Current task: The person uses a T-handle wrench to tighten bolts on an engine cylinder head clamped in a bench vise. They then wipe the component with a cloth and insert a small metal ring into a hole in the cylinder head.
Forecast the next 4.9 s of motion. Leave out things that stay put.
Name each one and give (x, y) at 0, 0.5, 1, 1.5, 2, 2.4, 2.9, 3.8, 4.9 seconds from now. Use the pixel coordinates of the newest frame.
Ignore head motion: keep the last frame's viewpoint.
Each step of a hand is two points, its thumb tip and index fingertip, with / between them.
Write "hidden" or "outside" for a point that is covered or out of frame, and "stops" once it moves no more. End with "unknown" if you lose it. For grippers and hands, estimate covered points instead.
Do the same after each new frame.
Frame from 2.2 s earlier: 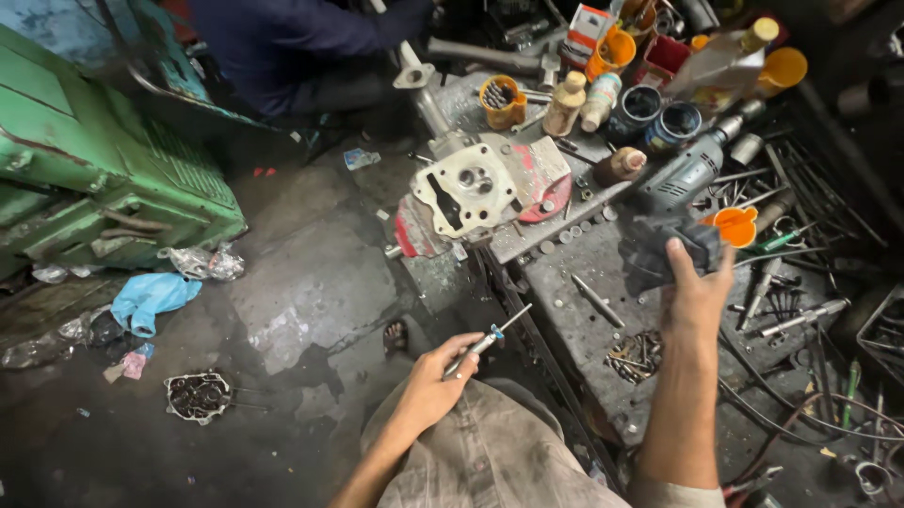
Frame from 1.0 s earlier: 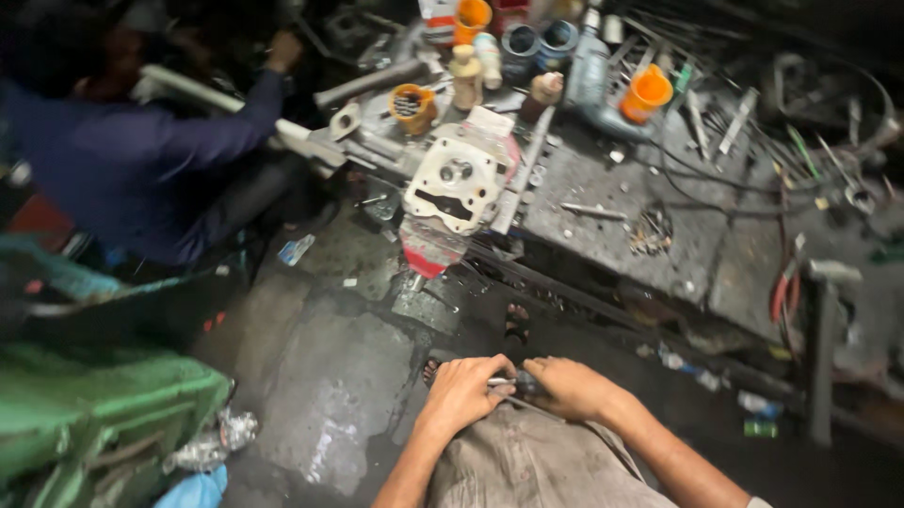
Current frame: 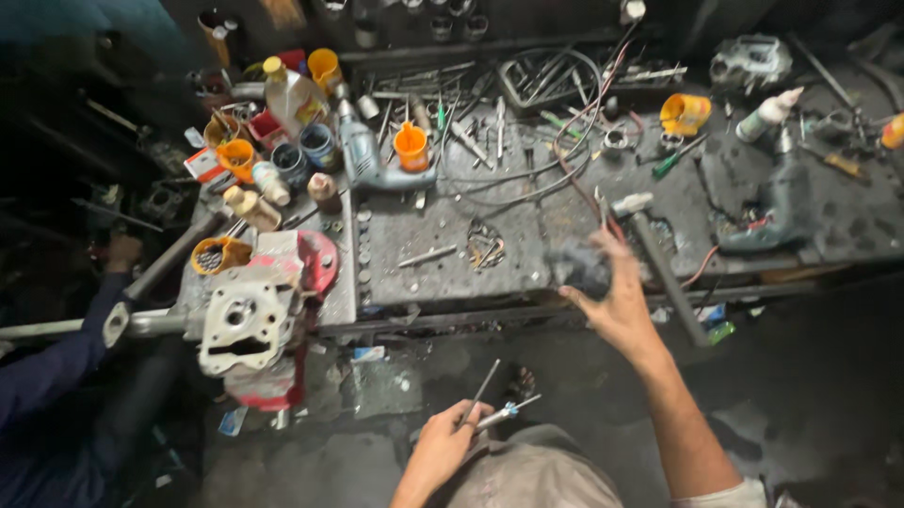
dark blue-grey cloth: (582, 268) (595, 205) stops
steel T-wrench shaft with thin pilot tip: (492, 419) (517, 345) (531, 309) (517, 249) (490, 244) (513, 239) (528, 230) (536, 215) (497, 238)
thin steel crossbar rod: (477, 394) (491, 313) (497, 276) (483, 205) (454, 200) (474, 200) (495, 196) (502, 194) (449, 225)
blue cutter ring: (511, 409) (548, 344) (564, 306) (550, 262) (521, 256) (547, 247) (559, 237) (572, 218) hidden
left hand: (478, 408)/(486, 411) (498, 316)/(505, 330) (515, 269)/(523, 281) (494, 200)/(514, 221) (465, 193)/(485, 217) (489, 194)/(506, 219) (509, 182)/(523, 208) (516, 173)/(527, 199) (463, 217)/(486, 233)
right hand: (566, 291)/(596, 240) (551, 338)/(549, 360) (564, 324)/(561, 307) (547, 276)/(552, 255) (524, 261)/(525, 261) (550, 259)/(551, 238) (558, 237)/(558, 242) (564, 217)/(561, 215) (541, 53)/(534, 53)

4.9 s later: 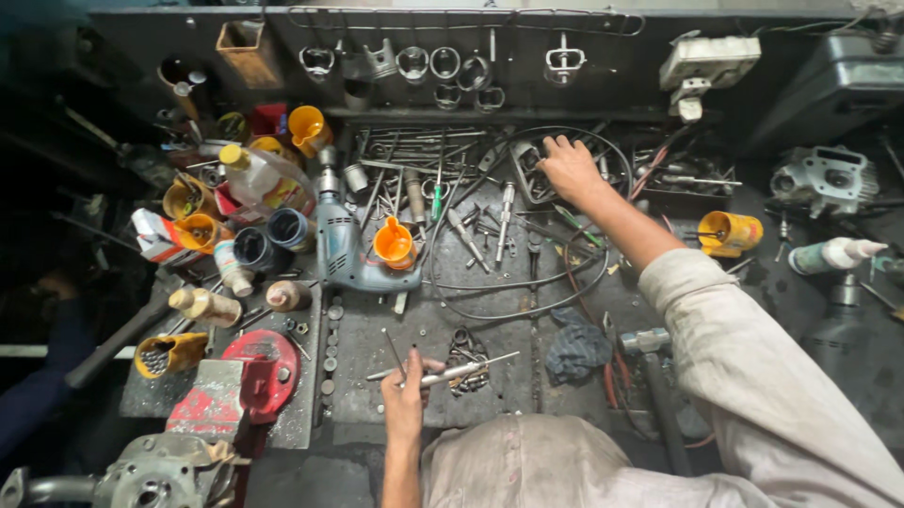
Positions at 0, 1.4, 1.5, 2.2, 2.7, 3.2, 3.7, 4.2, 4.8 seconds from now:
dark blue-grey cloth: (576, 350) (576, 350) (576, 350) (576, 350) (576, 350) (576, 350) (566, 352) (594, 270) (526, 389)
steel T-wrench shaft with thin pilot tip: (452, 374) (494, 285) (502, 274) (488, 288) stops
thin steel crossbar rod: (397, 358) (483, 301) (490, 289) (528, 321) (522, 319) (500, 322) (430, 339) (497, 374) (518, 424)
steel cutter-holder shaft: hidden (588, 311) (586, 312) (589, 300) (579, 300) (541, 355) (459, 318) (507, 353) (507, 383)
silver cutter ring: hidden hidden hidden (632, 303) (622, 314) (558, 360) (474, 271) (538, 338) hidden
left hand: (413, 353)/(440, 368) (496, 290)/(502, 277) (508, 285)/(511, 273) (504, 343)/(508, 353) (502, 342)/(507, 351) (484, 333)/(512, 346) (442, 329)/(459, 317) (511, 364)/(507, 342) (514, 400)/(523, 361)
right hand: (532, 164)/(525, 160) (600, 306)/(571, 289) (600, 305)/(568, 288) (608, 300)/(615, 297) (598, 311)/(602, 307) (544, 360)/(532, 343) (571, 361)/(579, 339) (611, 298)/(607, 278) (540, 421)/(518, 396)

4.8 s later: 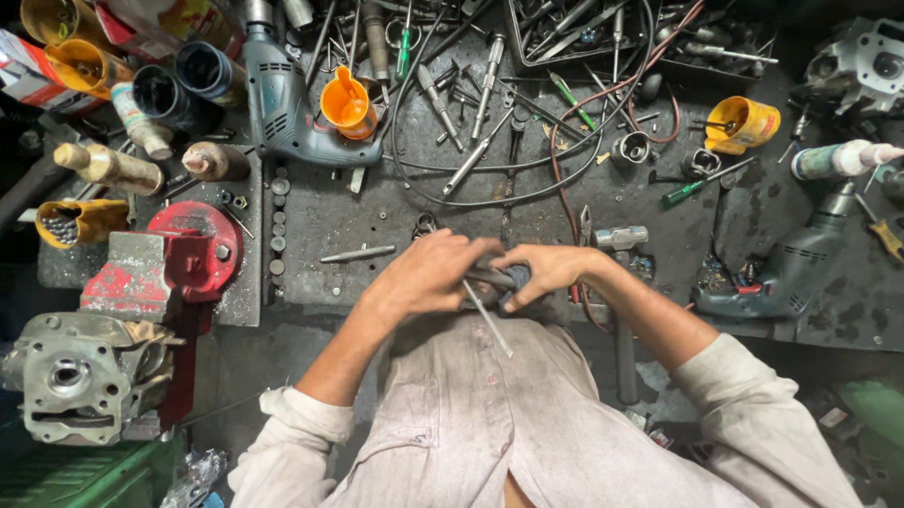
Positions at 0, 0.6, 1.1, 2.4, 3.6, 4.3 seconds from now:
dark blue-grey cloth: (497, 279) (513, 241) (504, 316) (543, 336) (531, 148) (544, 214)
thin steel crossbar rod: (484, 315) (447, 233) (455, 309) (460, 298) hidden (403, 280)
steel cutter-holder shaft: (477, 272) (486, 252) (468, 304) hidden (476, 169) (453, 259)
left hand: (484, 291)/(497, 251) (480, 249)/(472, 220) (472, 325)/(483, 300) (469, 325)/(504, 297) (501, 178)/(476, 165) (437, 224)/(413, 248)
right hand: (508, 311)/(487, 285) (505, 252)/(509, 238) (480, 336)/(483, 334) (512, 331)/(477, 312) (516, 177)/(508, 158) (491, 258)/(474, 277)

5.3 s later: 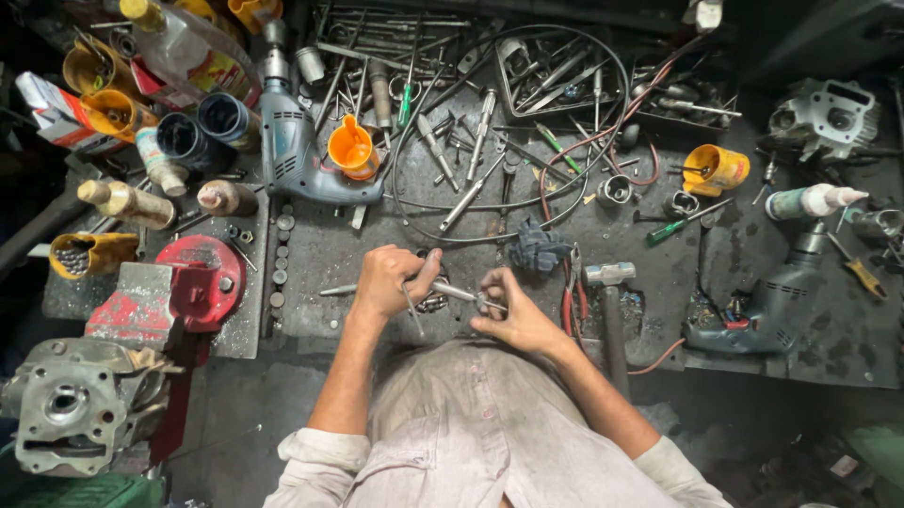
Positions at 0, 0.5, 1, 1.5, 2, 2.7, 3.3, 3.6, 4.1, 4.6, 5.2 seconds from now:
steel T-wrench shaft with thin pilot tip: (462, 205) (462, 205) (462, 205) (462, 205) (462, 205) (462, 205) (485, 194) (524, 192) (511, 229) (443, 262) (439, 264)
thin steel crossbar rod: (411, 306) (408, 306) (412, 297) (396, 280) (435, 261) (404, 269) (424, 245) (450, 240) (473, 242) (400, 259) (395, 270)
steel cutter-holder shaft: (452, 291) (449, 292) (450, 287) (441, 285) (457, 274) (502, 91) hidden hidden hidden hidden hidden
silver cutter ring: (483, 301) (480, 301) (482, 295) (514, 292) hidden hidden hidden hidden hidden hidden (543, 209)
left hand: (439, 257)/(422, 278) (434, 259)/(420, 278) (435, 256)/(422, 273) (430, 256)/(413, 274) (442, 278)/(439, 259) (405, 285)/(400, 286) (415, 264)/(422, 270) (437, 261)/(444, 267) (457, 261)/(460, 262) (418, 243)/(435, 254) (444, 273)/(446, 258)
right hand: (479, 319)/(481, 292) (476, 306)/(475, 297) (491, 284)/(468, 288) (510, 285)/(503, 285) (467, 285)/(468, 295) (504, 104)/(497, 103) (469, 190)/(470, 179) (525, 188)/(506, 184) (508, 230)/(505, 215) (481, 260)/(477, 235) (540, 221)/(541, 192)

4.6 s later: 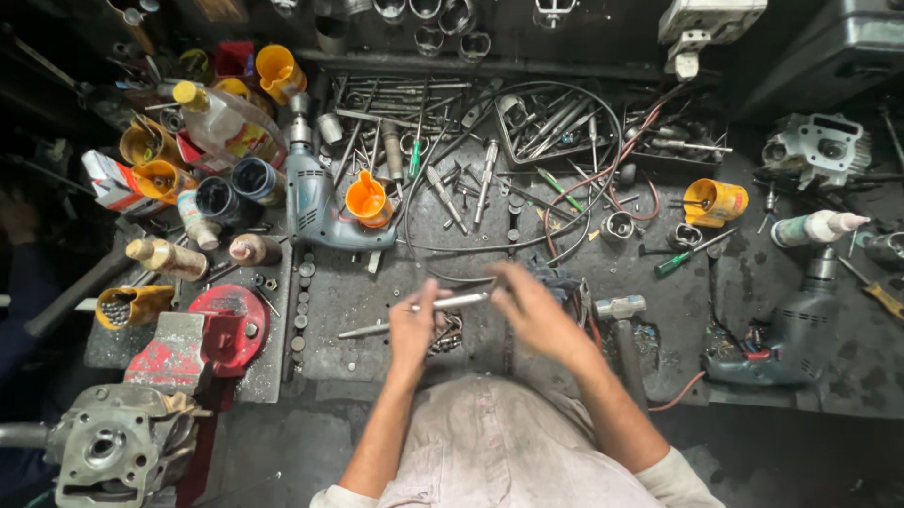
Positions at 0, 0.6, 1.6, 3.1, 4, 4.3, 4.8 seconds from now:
steel T-wrench shaft with thin pilot tip: (458, 301) (454, 303) (455, 313) (434, 452) outside outside outside
thin steel crossbar rod: (417, 299) (412, 310) (422, 312) (369, 448) outside outside outside
silver cutter ring: hidden (550, 246) (521, 268) (456, 428) outside outside outside
left hand: (433, 283)/(450, 293) (459, 311)/(460, 297) (465, 315)/(459, 296) (405, 444)/(424, 450) outside outside outside
right hand: (493, 297)/(488, 273) (548, 258)/(548, 230) (532, 263)/(520, 254) (461, 440)/(457, 423) (435, 488)/(420, 474) outside outside

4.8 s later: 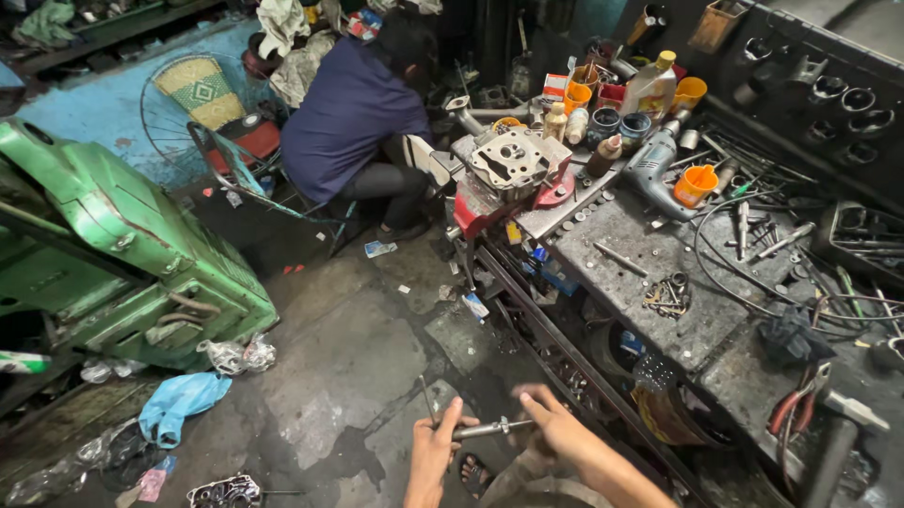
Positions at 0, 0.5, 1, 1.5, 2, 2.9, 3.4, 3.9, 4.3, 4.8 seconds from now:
steel T-wrench shaft with thin pilot tip: (477, 430) (450, 356) (562, 248) (563, 164) (525, 147) (535, 181) (527, 150) (524, 143) (526, 179) (553, 184)
thin steel crossbar rod: (429, 405) (406, 384) (619, 268) (554, 188) (531, 194) (537, 214) (550, 133) (538, 142) (505, 203) (607, 173)
silver cutter ring: (504, 425) (456, 331) (555, 223) (540, 157) (534, 166) (525, 181) (507, 152) (503, 141) (519, 176) (530, 185)
left hand: (457, 403)/(474, 426) (427, 364)/(458, 358) (573, 312)/(566, 267) (548, 253)/(550, 241) (473, 218)/(467, 209) (488, 166)/(498, 176) (489, 169)/(496, 176) (534, 174)/(518, 192) (504, 196)/(487, 178) (642, 137)/(634, 164)
right hand: (526, 400)/(508, 402) (523, 351)/(510, 346) (569, 263)/(544, 246) (559, 168)/(547, 154) (551, 154)/(522, 149) (556, 185)/(550, 180) (512, 140)/(511, 162) (560, 127)/(539, 106) (546, 187)/(528, 183) (557, 172)/(552, 179)

